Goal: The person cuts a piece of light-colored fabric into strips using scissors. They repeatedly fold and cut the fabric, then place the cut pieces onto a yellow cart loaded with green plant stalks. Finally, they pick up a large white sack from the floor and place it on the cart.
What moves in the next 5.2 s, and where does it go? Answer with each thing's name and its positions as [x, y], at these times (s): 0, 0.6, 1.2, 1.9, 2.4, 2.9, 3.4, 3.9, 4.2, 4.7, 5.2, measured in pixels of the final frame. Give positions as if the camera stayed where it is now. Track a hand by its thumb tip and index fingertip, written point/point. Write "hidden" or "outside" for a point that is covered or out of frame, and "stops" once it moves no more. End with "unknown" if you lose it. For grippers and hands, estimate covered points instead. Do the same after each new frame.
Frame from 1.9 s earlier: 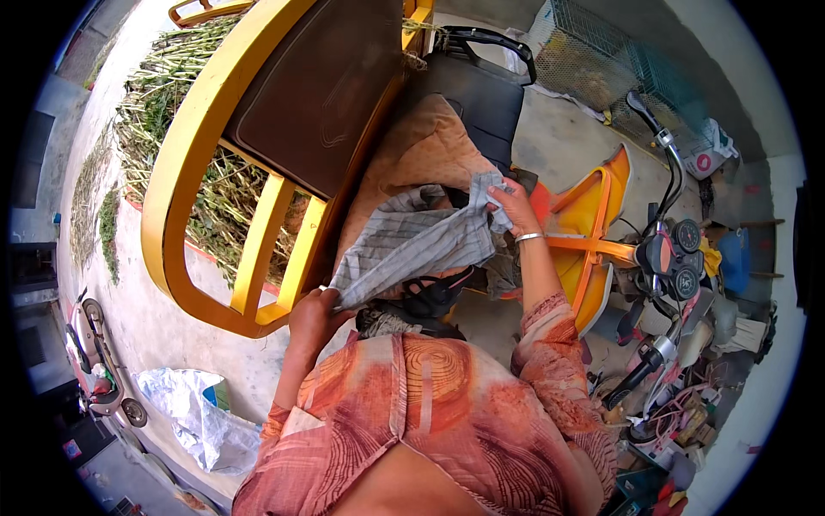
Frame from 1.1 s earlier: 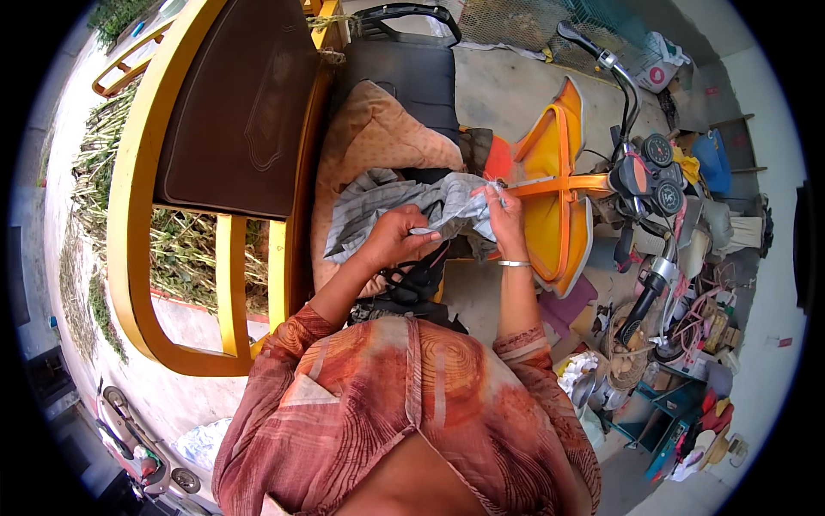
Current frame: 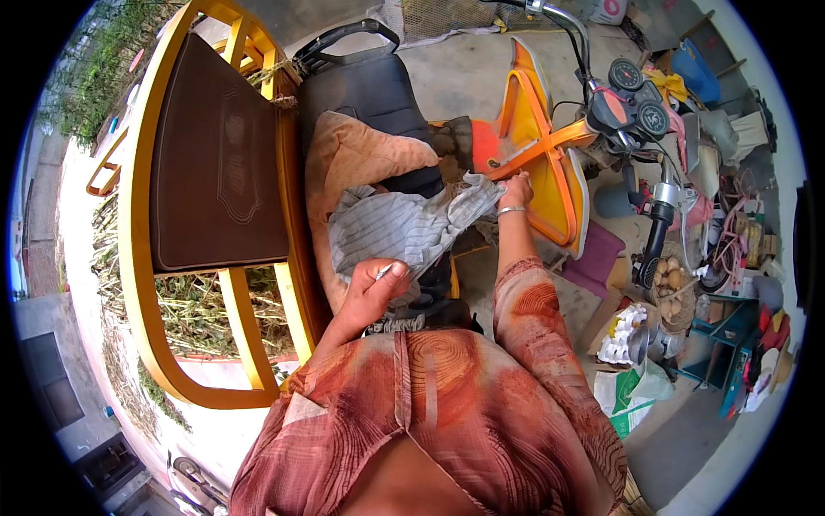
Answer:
light grey striped fabric piece: [400, 230] [345, 288] [363, 266] [358, 253] [373, 256] [377, 248] [336, 264] [255, 293] [222, 254] [198, 209] [175, 301]
crumpled grey striped fabric remnant: [467, 204] [450, 231] [426, 243] [430, 239] [425, 227] [450, 197] [451, 208] [486, 208] [485, 219] [423, 216] [401, 206]
left hand: [392, 260]/[381, 289] [220, 327]/[247, 351] [308, 276]/[282, 258] [408, 261]/[404, 261] [431, 275]/[419, 281] [338, 247]/[332, 260] [246, 265]/[259, 264] [132, 322]/[137, 292] [96, 271]/[101, 246] [62, 226]/[78, 204] unknown
right hand: [530, 171]/[517, 173] [532, 148]/[520, 153] [434, 209]/[438, 205] [449, 213]/[442, 204] [452, 195]/[448, 193] [492, 163]/[485, 156] [504, 175]/[496, 169] [542, 198]/[539, 194] [537, 209]/[535, 206] [516, 179]/[522, 176] [410, 197]/[415, 196]

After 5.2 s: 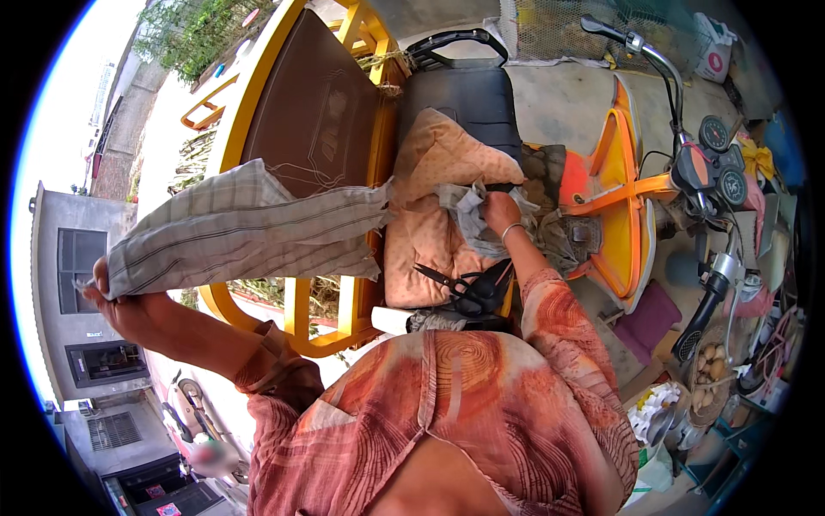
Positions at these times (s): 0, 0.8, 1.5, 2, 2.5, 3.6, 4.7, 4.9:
light grey striped fabric piece: [245, 232] [255, 216] [420, 149] [448, 184] stops
crumpled grey striped fabric remnant: [477, 217] [463, 121] stops
narrow grey fabric strip: hidden hidden hidden hidden hidden [251, 366] [372, 307] [364, 297]
left hand: [89, 289]/[102, 285] [134, 214]/[154, 189] [266, 123]/[278, 106] [433, 231]/[422, 226] [419, 235]/[417, 232] [237, 367]/[246, 369] [336, 306]/[338, 298] [331, 312]/[330, 299]
right hand: [486, 209]/[491, 209] [452, 193]/[450, 191] [478, 199]/[468, 176] [470, 286]/[466, 273] [510, 295]/[512, 293] [407, 290]/[406, 292] [425, 312]/[428, 303] [463, 300]/[469, 288]

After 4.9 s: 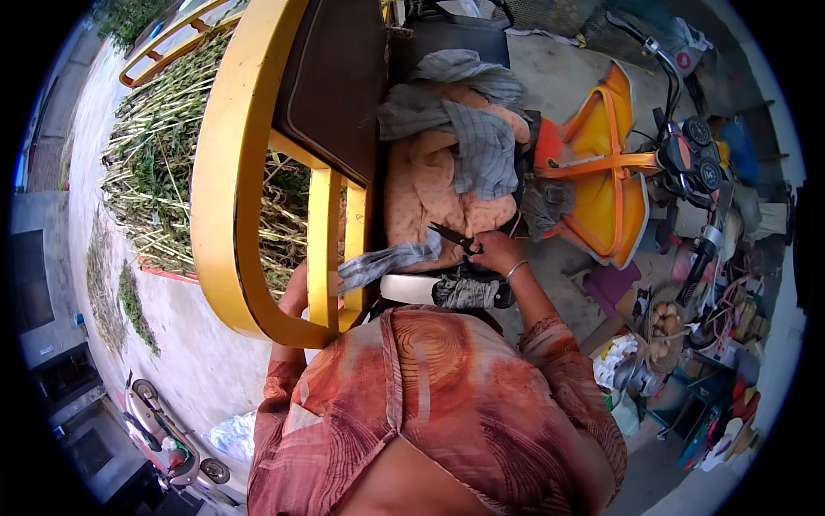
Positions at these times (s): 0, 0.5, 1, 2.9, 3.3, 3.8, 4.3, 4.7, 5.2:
light grey striped fabric piece: [462, 135] [462, 135] [462, 135] [431, 255] [425, 265] [425, 275] [426, 282] stops
black scissors: [462, 240] [460, 239] [531, 222] [464, 336] [470, 353] [471, 377] [457, 392] stops
narrow grey fabric strip: [384, 262] [360, 285] stops
left hand: [335, 283]/[330, 267] [290, 431]/[260, 398] [446, 214]/[450, 219] [434, 332]/[433, 318] [435, 347]/[436, 333] [436, 353]/[435, 336] [442, 360]/[440, 352] stops
right hand: [473, 259]/[478, 246] [476, 251]/[474, 235] [526, 205]/[533, 197] [448, 334]/[468, 329] [447, 347]/[468, 341] [452, 381]/[468, 365] [443, 407]/[455, 389] [444, 407]/[457, 391] [447, 406]/[457, 399]

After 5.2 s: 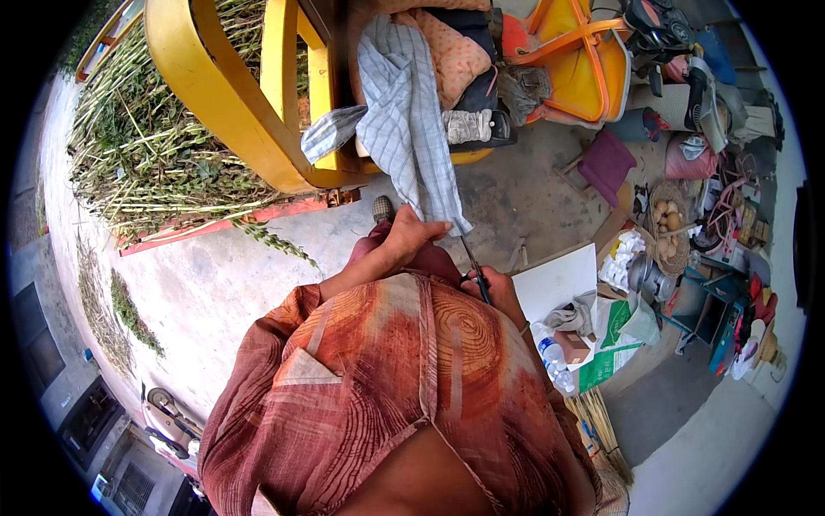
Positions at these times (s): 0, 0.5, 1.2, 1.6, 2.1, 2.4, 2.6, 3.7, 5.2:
black scissors: [476, 267] [477, 266] [472, 266] [460, 266] [458, 264] [458, 262] [458, 262] [480, 216] [515, 198]
left hand: [448, 221]/[444, 221] [439, 225]/[439, 211] [439, 234]/[441, 220] [438, 234]/[431, 226] [439, 233]/[427, 226] [441, 235]/[431, 227] [441, 235]/[430, 228] [441, 232]/[440, 225] [414, 203]/[417, 204]
right hand: [463, 285]/[473, 278] [464, 288]/[473, 274] [463, 287]/[466, 272] [450, 289]/[452, 273] [444, 281]/[450, 266] [446, 282]/[453, 265] [442, 281]/[456, 265] [456, 222]/[466, 205] [496, 206]/[504, 185]

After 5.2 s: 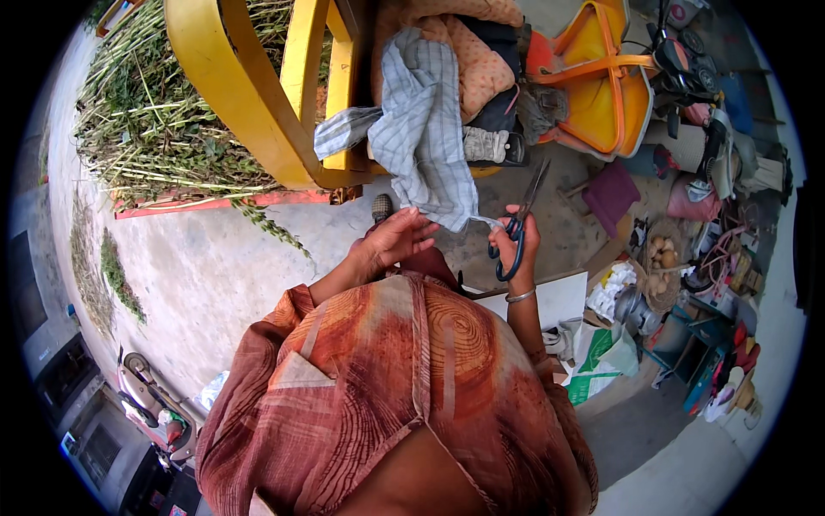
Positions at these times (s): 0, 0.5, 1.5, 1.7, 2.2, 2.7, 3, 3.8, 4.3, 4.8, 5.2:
light grey striped fabric piece: [425, 129] [424, 134] [423, 144] [422, 148] [419, 155] [419, 155] [419, 156] [421, 155] stops
black scissors: [518, 222] [522, 227] [461, 264] [461, 265] [459, 278] [422, 296] [420, 295] [424, 296] [435, 280] [442, 280] [446, 303]
left hand: [418, 213]/[420, 213] [416, 221]/[415, 220] [417, 239]/[412, 241] [413, 238]/[406, 245] [412, 259]/[408, 254] [414, 267]/[415, 258] [414, 264]/[420, 250] [414, 269]/[417, 251] [418, 274]/[420, 266] [399, 227]/[403, 223] [412, 243]/[410, 244]
right hand: [498, 227]/[510, 208] [502, 225]/[514, 215] [441, 254]/[457, 249] [443, 256]/[456, 254] [445, 269]/[454, 264] [407, 315]/[414, 298] [405, 308]/[412, 295] [411, 311]/[415, 301] [425, 271]/[428, 265] [433, 276]/[432, 268] [436, 317]/[436, 297]

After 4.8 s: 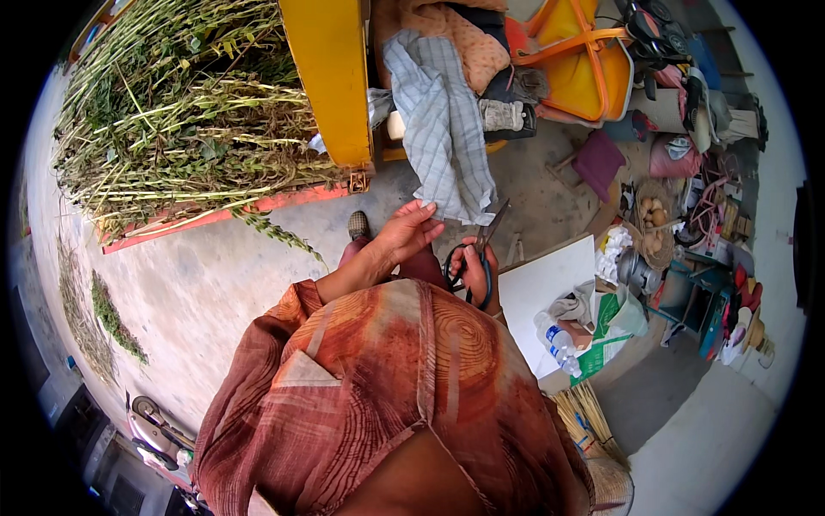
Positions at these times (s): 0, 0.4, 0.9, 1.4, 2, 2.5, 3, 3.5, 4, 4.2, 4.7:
black scissors: [477, 252] [483, 275] [461, 278] [456, 268] [458, 265] [460, 267] [462, 277] [472, 233] [484, 231] stops
left hand: [429, 204]/[431, 201] [442, 219]/[439, 221] [442, 230]/[441, 233] [443, 236]/[441, 225] [448, 238]/[444, 225] [449, 242]/[447, 227] [447, 242]/[442, 222] [450, 247]/[444, 223] [433, 214]/[437, 213] [436, 231]/[438, 221] [447, 240]/[449, 228]
right hand: [468, 248]/[464, 242] [477, 289]/[469, 272] [449, 296]/[448, 279] [442, 279]/[444, 264] [449, 286]/[446, 262] [448, 280]/[449, 270] [464, 300]/[451, 275] [456, 232]/[466, 220] [464, 234]/[472, 217] [464, 234]/[473, 215] [467, 237]/[478, 216]

